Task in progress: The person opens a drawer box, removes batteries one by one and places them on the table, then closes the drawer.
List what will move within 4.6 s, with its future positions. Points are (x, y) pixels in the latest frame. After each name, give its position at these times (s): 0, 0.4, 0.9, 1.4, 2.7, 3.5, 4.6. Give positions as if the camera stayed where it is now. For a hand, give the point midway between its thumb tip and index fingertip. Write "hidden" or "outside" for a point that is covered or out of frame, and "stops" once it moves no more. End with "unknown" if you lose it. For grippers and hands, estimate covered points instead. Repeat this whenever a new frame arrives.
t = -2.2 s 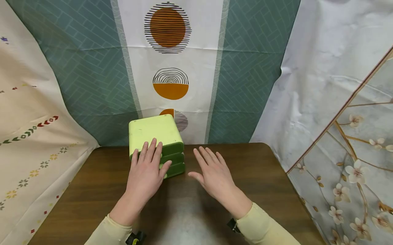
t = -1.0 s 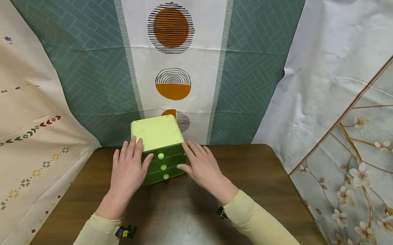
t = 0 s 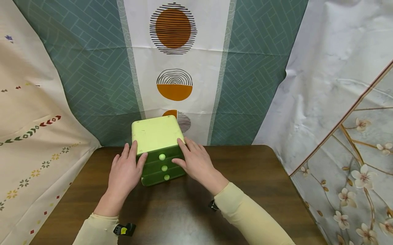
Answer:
green drawer box: (160, 144) (160, 144) (161, 144) (162, 144) (172, 144) (180, 144) (194, 144)
green drawer with round knob: (161, 154) (161, 154) (163, 155) (163, 154) (174, 155) (182, 155) (195, 155)
left hand: (138, 148) (139, 148) (139, 149) (140, 149) (152, 147) (160, 145) unknown
right hand: (173, 150) (174, 150) (174, 152) (175, 152) (186, 155) (194, 155) (207, 156)

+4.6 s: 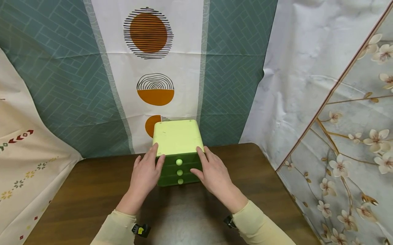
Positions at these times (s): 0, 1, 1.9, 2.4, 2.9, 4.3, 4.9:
right hand: (192, 159) (198, 159) (197, 158) (196, 158) (191, 161) (178, 165) (178, 165)

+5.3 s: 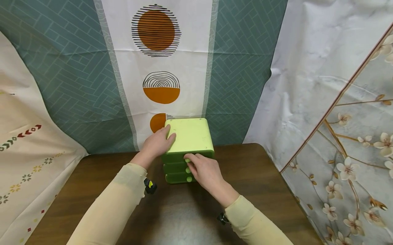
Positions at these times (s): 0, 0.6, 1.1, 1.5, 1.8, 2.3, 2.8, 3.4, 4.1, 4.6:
green drawer with round knob: (187, 157) (188, 158) (187, 160) (187, 161) (187, 162) (187, 163) (187, 164) (188, 166) stops
right hand: (184, 162) (184, 163) (184, 166) (184, 168) (184, 170) (185, 173) (185, 176) (185, 179) (186, 182) (186, 184)

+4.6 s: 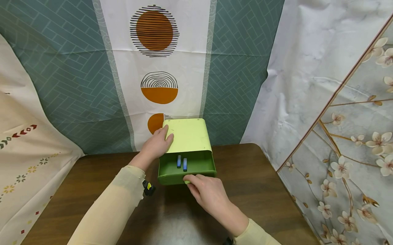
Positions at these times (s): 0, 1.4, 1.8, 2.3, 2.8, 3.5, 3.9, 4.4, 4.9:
right hand: (184, 183) (185, 190) (186, 191) (186, 194) (186, 194) (189, 191) (192, 177) (190, 169) (187, 166)

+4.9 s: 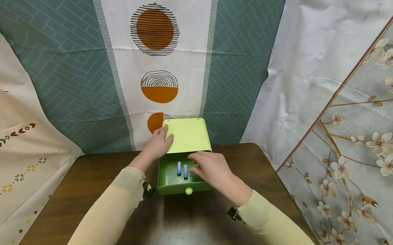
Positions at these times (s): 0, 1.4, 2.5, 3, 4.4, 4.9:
blue battery: (185, 171) (184, 171) (185, 171) (189, 168) (213, 160) (223, 161)
right hand: (187, 166) (181, 175) (184, 177) (185, 172) (210, 164) (219, 164)

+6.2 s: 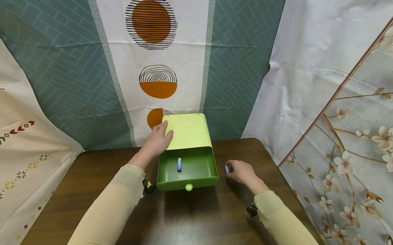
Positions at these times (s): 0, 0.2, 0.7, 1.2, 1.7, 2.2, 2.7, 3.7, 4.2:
blue battery: (227, 169) (226, 170) (223, 169) (221, 166) (220, 163) stops
right hand: (225, 172) (224, 171) (221, 170) (219, 168) (218, 164) (218, 162) (217, 161) (220, 161) (220, 159)

